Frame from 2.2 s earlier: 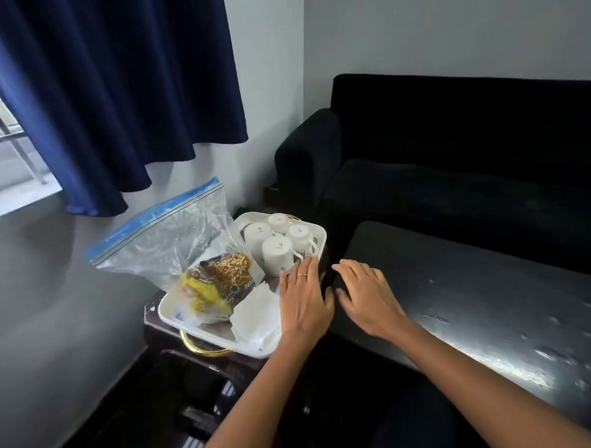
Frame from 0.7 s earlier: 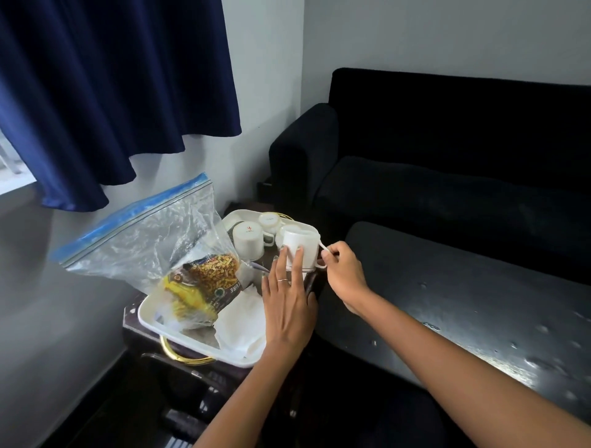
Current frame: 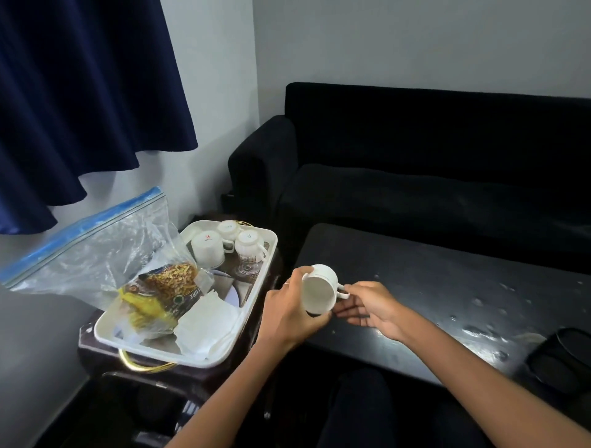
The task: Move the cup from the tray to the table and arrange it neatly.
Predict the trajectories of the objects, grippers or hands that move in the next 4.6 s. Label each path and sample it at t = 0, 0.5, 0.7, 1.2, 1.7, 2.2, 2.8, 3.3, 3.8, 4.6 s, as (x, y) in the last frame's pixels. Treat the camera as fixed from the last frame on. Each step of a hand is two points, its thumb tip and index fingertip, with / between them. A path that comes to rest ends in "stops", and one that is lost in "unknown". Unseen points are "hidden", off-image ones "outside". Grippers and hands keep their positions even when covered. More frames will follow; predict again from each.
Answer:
plain white mug: (319, 289) (360, 316) (378, 314) (387, 306) (387, 291) stops
left hand: (332, 309)/(312, 270) (378, 325)/(353, 299) (394, 327)/(367, 303) (375, 332)/(376, 303) (378, 326)/(370, 282) (371, 338)/(367, 301) (297, 301)/(307, 279) (263, 271)/(242, 253) (260, 279)/(241, 264) (260, 277)/(244, 260)
right hand: (342, 287)/(339, 295) (361, 342)/(363, 292) (372, 328)/(381, 295) (376, 316)/(397, 293) (378, 302)/(398, 278) (390, 328)/(417, 311) (327, 314)/(325, 303) (263, 259)/(258, 256) (223, 256)/(205, 228) (211, 259)/(211, 227)

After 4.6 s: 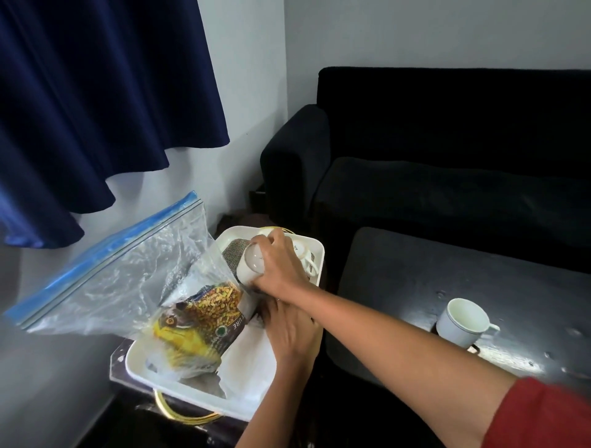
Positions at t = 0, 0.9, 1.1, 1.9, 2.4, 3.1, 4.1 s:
plain white mug: (253, 264) (417, 288) (454, 301) (535, 339) (548, 357) (517, 340) (522, 340)
left hand: (311, 300)/(290, 278) (417, 310)/(385, 255) (480, 335)/(443, 270) (590, 384)/(512, 321) (487, 361)/(470, 306) (475, 367)/(473, 319) (325, 294)/(297, 273)
right hand: (254, 277)/(254, 238) (436, 280)/(421, 286) (478, 290)/(445, 300) (522, 348)/(533, 322) (540, 366)/(548, 340) (512, 345)/(520, 320) (382, 299)/(375, 285)

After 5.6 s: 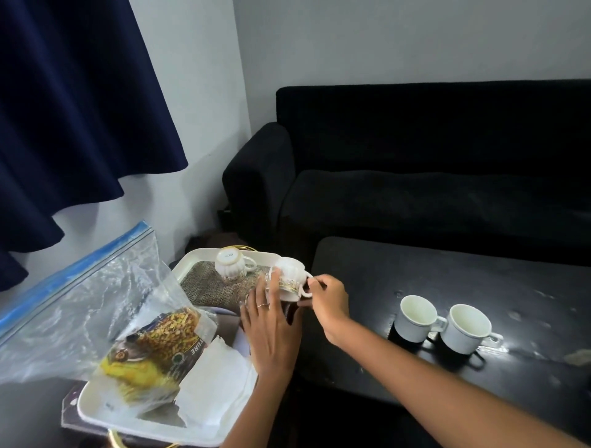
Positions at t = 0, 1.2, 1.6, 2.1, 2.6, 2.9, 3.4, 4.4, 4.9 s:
patterned white teacup: (289, 278) (422, 348) (425, 352) (419, 348) (418, 350) (423, 351) stops
patterned white teacup: (231, 264) (231, 264) (231, 264) (231, 264) (231, 264) (231, 264) (231, 264) (240, 274) (313, 279)
left hand: (304, 305)/(273, 270) (428, 359)/(407, 334) (435, 374)/(422, 341) (447, 381)/(424, 334) (415, 370)/(385, 318) (317, 305)/(302, 279) (285, 308)/(257, 294) (282, 315)/(253, 292) (292, 303)/(263, 276)
right hand: (313, 279)/(304, 286) (410, 360)/(418, 326) (420, 359)/(426, 339) (412, 351)/(428, 325) (423, 331)/(430, 315) (378, 316)/(374, 306) (268, 288)/(267, 279) (248, 287)/(236, 253) (312, 278)/(312, 264)

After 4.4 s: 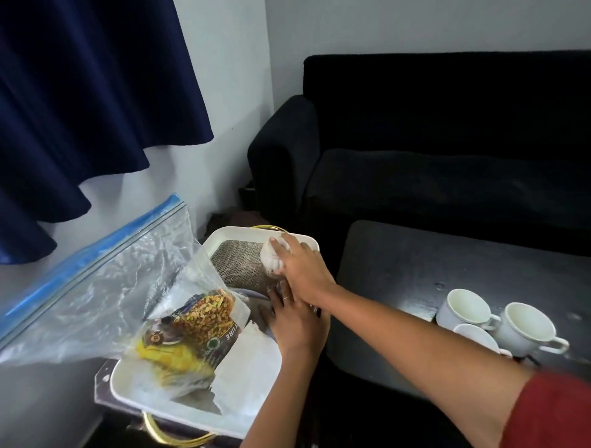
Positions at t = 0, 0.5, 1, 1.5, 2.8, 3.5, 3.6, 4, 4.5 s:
plain white mug: (464, 310) (464, 310) (464, 310) (464, 310) (464, 310) (464, 310) (465, 308) (458, 308) (440, 261)
patterned white teacup: (275, 256) (359, 266) (438, 299) (535, 329) (546, 378) stops
left hand: (320, 302)/(288, 275) (333, 290)/(301, 259) (467, 326)/(437, 259) outside/(522, 313) (510, 378)/(492, 335) (432, 312)/(425, 292) (429, 310)/(420, 287) (426, 295)/(421, 273) (426, 295)/(411, 270)
right hand: (283, 270)/(272, 233) (359, 265)/(359, 250) (445, 275)/(442, 299) (530, 333)/(526, 307) (538, 382)/(541, 343) (480, 310)/(475, 281) (468, 310)/(467, 281) (450, 310)/(454, 280) (432, 261)/(441, 239)

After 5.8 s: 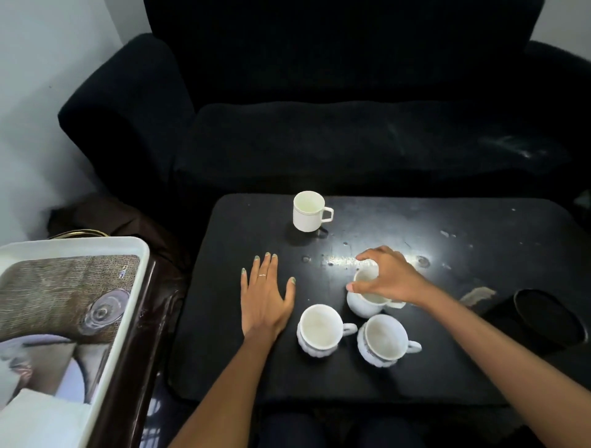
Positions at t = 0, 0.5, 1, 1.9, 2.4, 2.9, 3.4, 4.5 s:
plain white mug: (368, 293) (366, 276) (353, 230) (342, 216) (349, 215) stops
patterned white teacup: (320, 330) (320, 330) (320, 330) (320, 330) (318, 330) (314, 287) (303, 241) (306, 234)
right hand: (346, 286)/(353, 257) (354, 286)/(364, 250) (342, 237)/(355, 206) (322, 237)/(337, 200) (308, 358)/(304, 296) (307, 302)/(308, 256) (300, 247)/(303, 221) (340, 330)/(344, 282)

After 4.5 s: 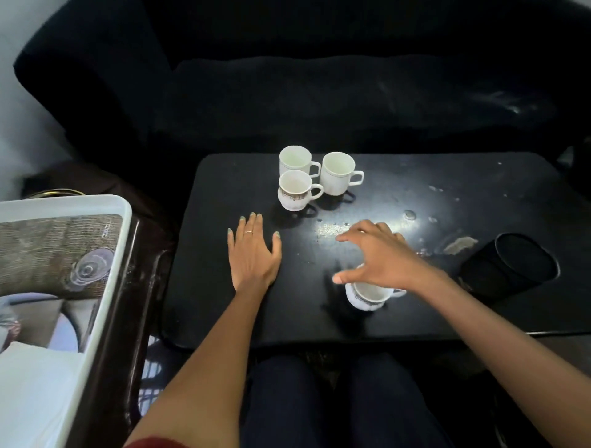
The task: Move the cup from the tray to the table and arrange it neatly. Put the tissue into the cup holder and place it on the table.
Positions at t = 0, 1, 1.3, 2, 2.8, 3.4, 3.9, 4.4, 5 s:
patterned white teacup: (369, 293) (352, 223) (341, 201) (339, 195) stops
left hand: (273, 232)/(255, 214) (272, 231)/(255, 213) (272, 231)/(254, 213) (273, 230)/(255, 213) (273, 231)/(255, 214) (278, 238)/(266, 219) (216, 274)/(196, 227) (99, 383)/(74, 348) (90, 423)/(76, 389)
right hand: (329, 278)/(332, 233) (346, 237)/(350, 205) (335, 213)/(341, 182) (334, 206)/(344, 165) (332, 199)/(341, 169) (346, 238)/(356, 194) (324, 270)/(329, 221) (156, 354)/(149, 301) (23, 377)/(48, 352)

